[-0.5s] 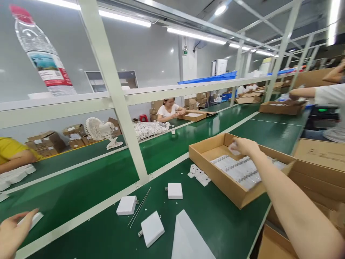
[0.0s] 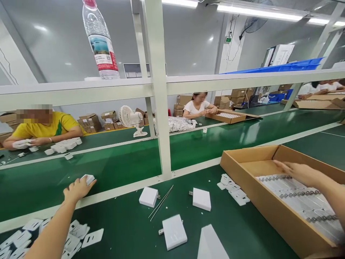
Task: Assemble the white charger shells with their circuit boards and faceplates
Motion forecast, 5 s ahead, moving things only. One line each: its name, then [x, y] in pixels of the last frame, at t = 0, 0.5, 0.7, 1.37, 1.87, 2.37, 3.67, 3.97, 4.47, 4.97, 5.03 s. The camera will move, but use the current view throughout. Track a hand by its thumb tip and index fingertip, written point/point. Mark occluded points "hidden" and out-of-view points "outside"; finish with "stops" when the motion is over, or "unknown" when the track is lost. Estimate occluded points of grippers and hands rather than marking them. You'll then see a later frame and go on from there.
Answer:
white charger shell with circuit board: hidden [102, 173] [89, 205] hidden hidden hidden hidden outside outside hidden hidden
right hand: [279, 152]/[275, 158] [227, 185]/[224, 184] [225, 185]/[226, 185] [229, 180]/[223, 178] [215, 177]/[218, 176] unknown

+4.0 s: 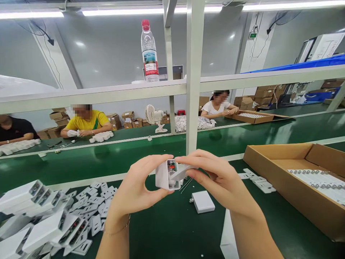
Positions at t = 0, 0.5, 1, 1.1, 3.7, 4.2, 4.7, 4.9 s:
white charger shell with circuit board: [168, 175] [169, 176] [170, 174] [171, 174] [317, 161] hidden hidden hidden
white charger shell with circuit board: hidden hidden hidden hidden [185, 163] [176, 147] [146, 163] [142, 166]
white charger faceplate: [181, 172] [178, 177] [172, 175] [174, 175] hidden hidden hidden hidden
left hand: [171, 186]/[174, 158] [174, 186]/[176, 160] [169, 175]/[174, 158] [168, 173]/[176, 160] [180, 168]/[185, 160] [175, 161]/[169, 134] [131, 156]/[146, 133] [133, 156]/[145, 134]
right hand: [187, 169]/[175, 163] [177, 171]/[173, 165] [165, 174]/[166, 142] [166, 170]/[163, 145] [307, 155]/[311, 156] [237, 176]/[234, 171] unknown

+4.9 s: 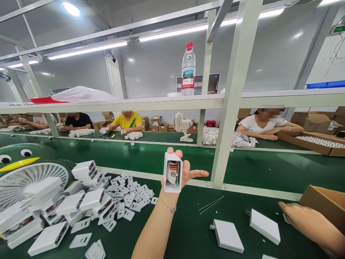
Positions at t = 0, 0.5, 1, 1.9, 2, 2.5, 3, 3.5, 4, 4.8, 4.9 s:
white charger shell with circuit board: [172, 173] [174, 170] [206, 163] [212, 181] [213, 183] [212, 184] [215, 186] [213, 183] [212, 183] [222, 188] [224, 186]
white charger faceplate: hidden [258, 189] [244, 189] [273, 169] [266, 166] [270, 172] [232, 191] [225, 190] [217, 184] [229, 193] [230, 193]
left hand: [164, 161]/[176, 143] [169, 164]/[176, 148] [215, 179]/[200, 154] [211, 184]/[222, 166] [212, 185]/[222, 167] [211, 186]/[222, 168] [212, 188]/[227, 170] [211, 188]/[225, 169] [210, 186]/[223, 170] [213, 183]/[233, 180] [212, 182]/[233, 180]
right hand: [279, 210]/[276, 212] [259, 178]/[253, 177] [246, 169]/[236, 172] [302, 172]/[286, 171] [283, 166]/[282, 163] [271, 173]/[278, 156] [232, 189]/[237, 182] [224, 184]/[225, 177] [219, 179]/[215, 168] [225, 179]/[211, 167] [224, 179]/[214, 172]

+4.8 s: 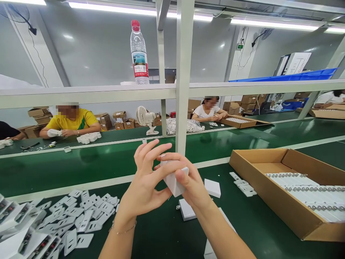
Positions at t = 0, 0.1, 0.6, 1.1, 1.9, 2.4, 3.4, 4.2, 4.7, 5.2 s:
white charger shell with circuit board: [175, 178] [176, 176] [173, 171] [176, 174] [291, 132] hidden hidden hidden hidden hidden
white charger shell with circuit board: [212, 188] [212, 188] [212, 188] [212, 188] [212, 188] [215, 184] [190, 188] [135, 193] [148, 194] [154, 191]
white charger faceplate: [181, 181] [182, 181] [175, 174] [177, 176] hidden hidden hidden hidden hidden hidden
white charger faceplate: hidden hidden hidden hidden hidden hidden hidden [176, 169] [178, 189] [160, 196]
left hand: [170, 174]/[184, 166] [169, 173]/[184, 166] [171, 173]/[177, 160] [175, 174]/[180, 160] [187, 194]/[190, 181] [211, 193]/[213, 179] [189, 192]/[194, 168] [137, 195]/[141, 169] [141, 191]/[155, 172] [148, 193]/[161, 173]
right hand: [175, 169]/[164, 159] [174, 170]/[166, 165] [197, 150]/[162, 148] [183, 149]/[160, 147] [287, 130]/[292, 123] [300, 167]/[306, 166] unknown

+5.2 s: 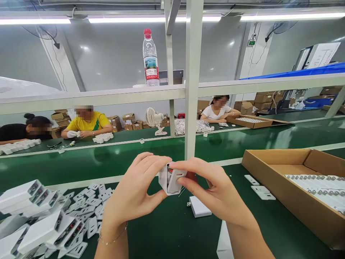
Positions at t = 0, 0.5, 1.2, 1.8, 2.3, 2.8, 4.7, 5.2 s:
white charger shell with circuit board: [169, 178] [163, 176] [167, 174] [172, 173] [177, 173] [181, 171] hidden hidden
white charger shell with circuit board: [199, 206] [199, 206] [199, 206] [199, 206] [199, 206] [199, 206] [204, 185] [206, 167]
white charger faceplate: [176, 181] [169, 177] [169, 175] [175, 175] [178, 174] [180, 173] hidden hidden
left hand: [163, 183]/[175, 163] [163, 180]/[170, 163] [162, 174]/[170, 158] [167, 174]/[176, 159] [172, 173]/[179, 159] [174, 173]/[181, 158] [209, 198]/[209, 181] [209, 173]/[209, 154]
right hand: [180, 178]/[169, 167] [174, 174]/[161, 162] [162, 193]/[160, 147] [166, 174]/[160, 147] [176, 160]/[164, 150] [188, 148]/[166, 146] unknown

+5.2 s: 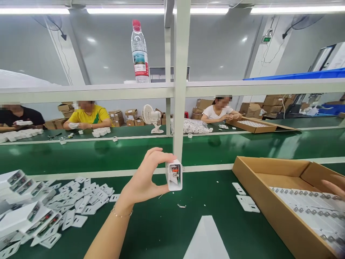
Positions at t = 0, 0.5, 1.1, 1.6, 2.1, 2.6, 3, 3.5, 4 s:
white charger shell with circuit board: [174, 175] [153, 181] [115, 186] [117, 188] [131, 165] [133, 170] [132, 170] [139, 172] [139, 175]
white charger faceplate: [239, 189] hidden hidden [158, 158] [128, 161] [119, 173] [125, 162] [126, 180] [131, 178]
left hand: [176, 181]/[175, 162] [155, 192]/[144, 167] [113, 200]/[74, 175] [113, 202]/[79, 176] [132, 174]/[124, 151] [132, 179]/[123, 155] [130, 177]/[123, 157] [136, 176]/[135, 160] [139, 179]/[135, 160]

